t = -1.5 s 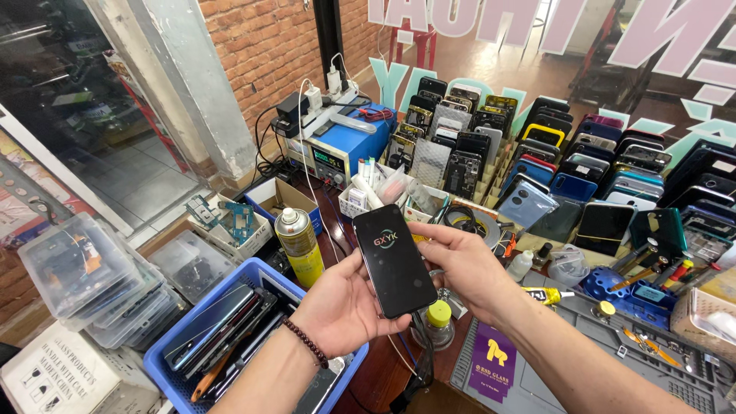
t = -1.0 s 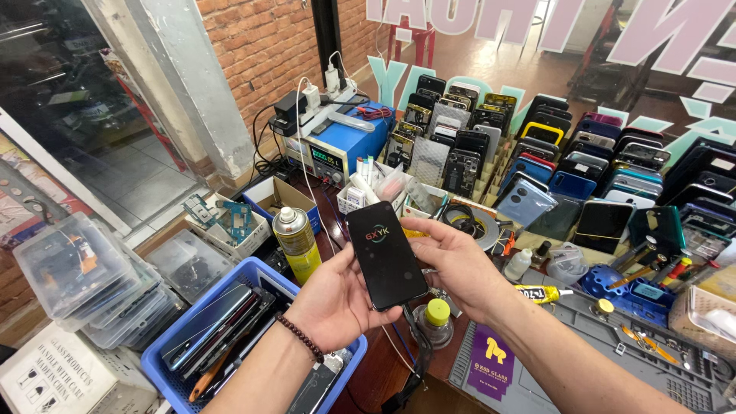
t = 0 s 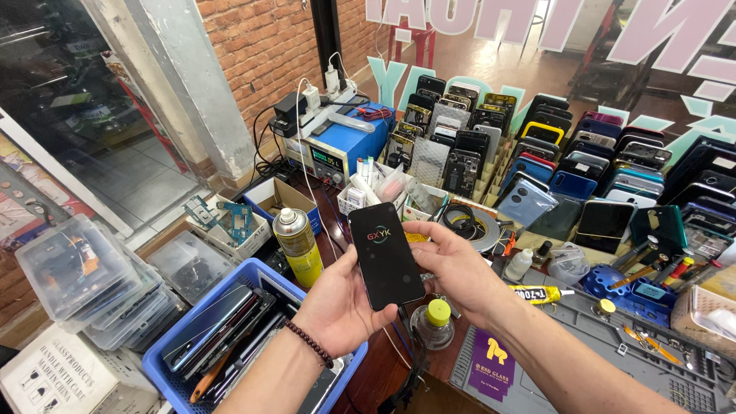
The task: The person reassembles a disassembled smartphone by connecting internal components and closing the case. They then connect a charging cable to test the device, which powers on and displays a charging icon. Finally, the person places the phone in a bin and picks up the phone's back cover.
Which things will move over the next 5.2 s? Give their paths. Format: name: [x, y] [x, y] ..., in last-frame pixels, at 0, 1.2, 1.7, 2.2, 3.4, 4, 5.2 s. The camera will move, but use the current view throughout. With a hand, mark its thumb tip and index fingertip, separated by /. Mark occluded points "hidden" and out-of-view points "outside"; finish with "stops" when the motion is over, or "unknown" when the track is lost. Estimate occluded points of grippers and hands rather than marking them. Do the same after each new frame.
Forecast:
black smartphone: [385, 256] [386, 250] [390, 253] [390, 243] [385, 244] [384, 246] [397, 236]
black charging cable: [417, 351] [422, 349] [429, 352] [423, 343] [415, 339] [414, 338] [434, 333]
left hand: [356, 241]/[393, 247] [356, 236]/[392, 242] [359, 238]/[397, 244] [355, 231]/[396, 237] [359, 238]/[392, 239] [357, 238]/[391, 241] [365, 229]/[403, 228]
right hand: [411, 250]/[398, 231] [413, 244]/[397, 224] [417, 247]/[399, 225] [416, 237]/[402, 218] [411, 240]/[399, 222] [408, 242]/[395, 225] [421, 230]/[405, 214]

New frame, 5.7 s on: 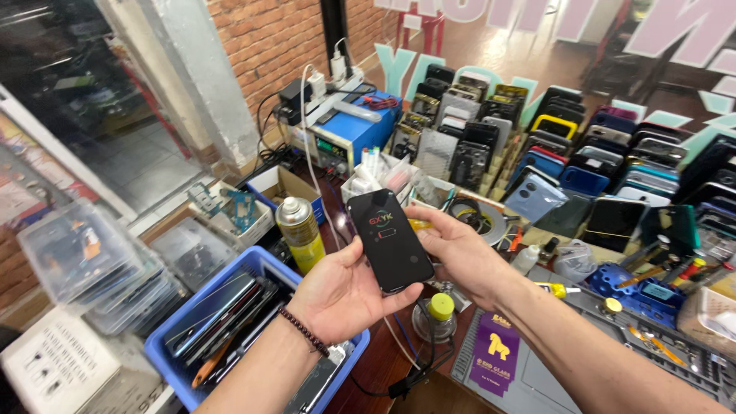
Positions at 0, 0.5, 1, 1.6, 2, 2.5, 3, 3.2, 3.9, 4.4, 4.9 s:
black smartphone: [390, 240] [361, 261] [311, 305] [259, 299] [241, 272] [235, 263] [225, 260] [209, 262] hidden hidden hidden
black charging cable: [432, 343] [401, 350] [386, 367] [353, 391] [349, 366] [344, 344] [332, 341] [326, 353] [326, 353] hidden hidden
left hand: [361, 234]/[398, 233] [332, 251]/[366, 262] [297, 301]/[300, 300] [257, 300]/[258, 300] [236, 277]/[249, 277] [212, 271]/[245, 284] [216, 277]/[229, 281] [260, 246]/[265, 250] [632, 337]/[649, 350] outside outside
right hand: [416, 235]/[400, 215] [373, 268]/[363, 243] [332, 303]/[325, 293] [281, 330]/[262, 266] [261, 299]/[248, 241] [252, 283]/[240, 232] [251, 286]/[238, 229] [279, 252]/[278, 221] [695, 379]/[640, 355] outside outside

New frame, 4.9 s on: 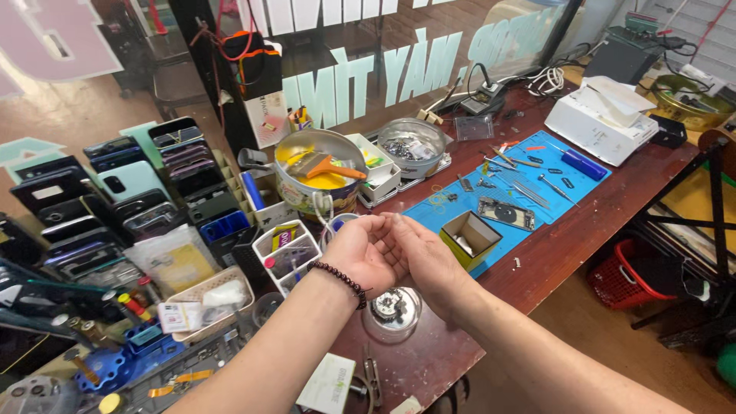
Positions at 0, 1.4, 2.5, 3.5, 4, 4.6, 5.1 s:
phone back housing with charging coil: [506, 214] [506, 214] [506, 214] [486, 197] [551, 90] [585, 47] [587, 41]
left hand: [386, 217]/[390, 221] [525, 147]/[533, 146] [439, 234]/[432, 239] [443, 224]/[438, 233] [496, 127]/[490, 126] [541, 86]/[538, 85] [545, 80]/[538, 79]
right hand: [396, 216]/[371, 223] [546, 135]/[530, 149] [509, 144]/[497, 155] [504, 155]/[492, 165] [518, 123]/[501, 131] [548, 80]/[528, 86] [543, 79]/[536, 74]

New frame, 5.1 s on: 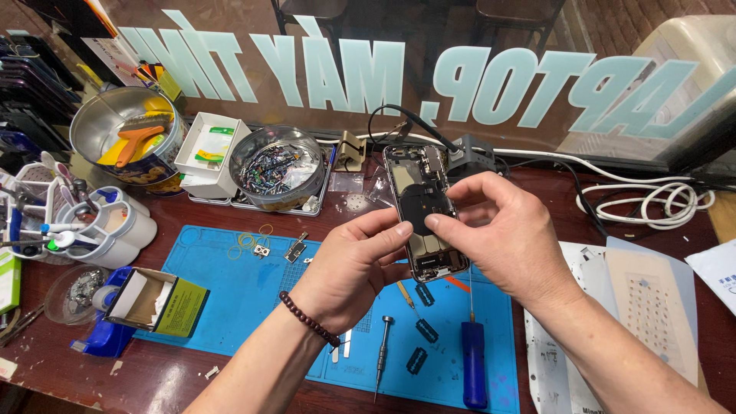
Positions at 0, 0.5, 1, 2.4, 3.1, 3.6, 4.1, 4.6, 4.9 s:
phone back housing with charging coil: [424, 213] [440, 212] [443, 215] [437, 236] [386, 268] [401, 287] [433, 279] [428, 270] [424, 270]
left hand: [406, 226]/[419, 215] [429, 233]/[436, 215] [419, 224]/[430, 216] [403, 233]/[418, 236] [362, 271]/[377, 272] [390, 290]/[393, 281] [428, 284]/[431, 273] [422, 262]/[428, 254] [412, 254]/[419, 245]
right hand: [434, 221]/[450, 202] [467, 187]/[463, 186] [474, 182]/[469, 179] [459, 209]/[457, 223] [407, 277]/[400, 287] [420, 293]/[415, 298] [451, 284]/[443, 283] [448, 275]/[439, 275] [443, 277]/[434, 275]

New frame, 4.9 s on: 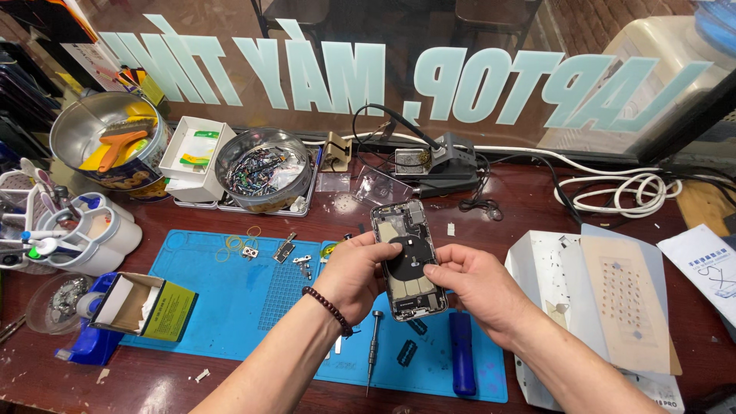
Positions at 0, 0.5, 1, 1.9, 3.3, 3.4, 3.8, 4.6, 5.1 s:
phone back housing with charging coil: [408, 260] [406, 257] [397, 236] [410, 239] [547, 296] [581, 304] [624, 308] [642, 305] [649, 306]
left hand: [397, 246]/[404, 238] [397, 251]/[400, 244] [357, 202]/[419, 210] [368, 207]/[412, 212] [514, 283]/[515, 283] [548, 289]/[540, 282] [594, 300]/[586, 298] [652, 310]/[632, 293] [635, 304]/[612, 285]
right hand: [427, 267]/[419, 266] [426, 265]/[417, 264] [399, 266]/[407, 244] [437, 236]/[429, 232] [573, 311]/[566, 292] [608, 319]/[604, 299] [641, 321]/[649, 304] [651, 297]/[634, 292] [654, 303]/[655, 280]

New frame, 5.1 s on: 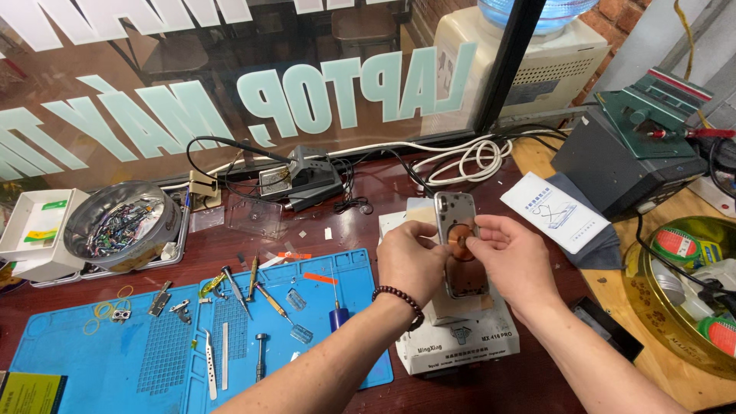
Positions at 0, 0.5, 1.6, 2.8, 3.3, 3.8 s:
phone back housing with charging coil: [461, 244] [447, 253] hidden hidden hidden hidden
left hand: [448, 245]/[435, 235] [422, 249]/[411, 247] [49, 277]/[52, 284] outside outside outside
right hand: [469, 241]/[472, 222] [458, 233]/[462, 223] outside outside outside outside

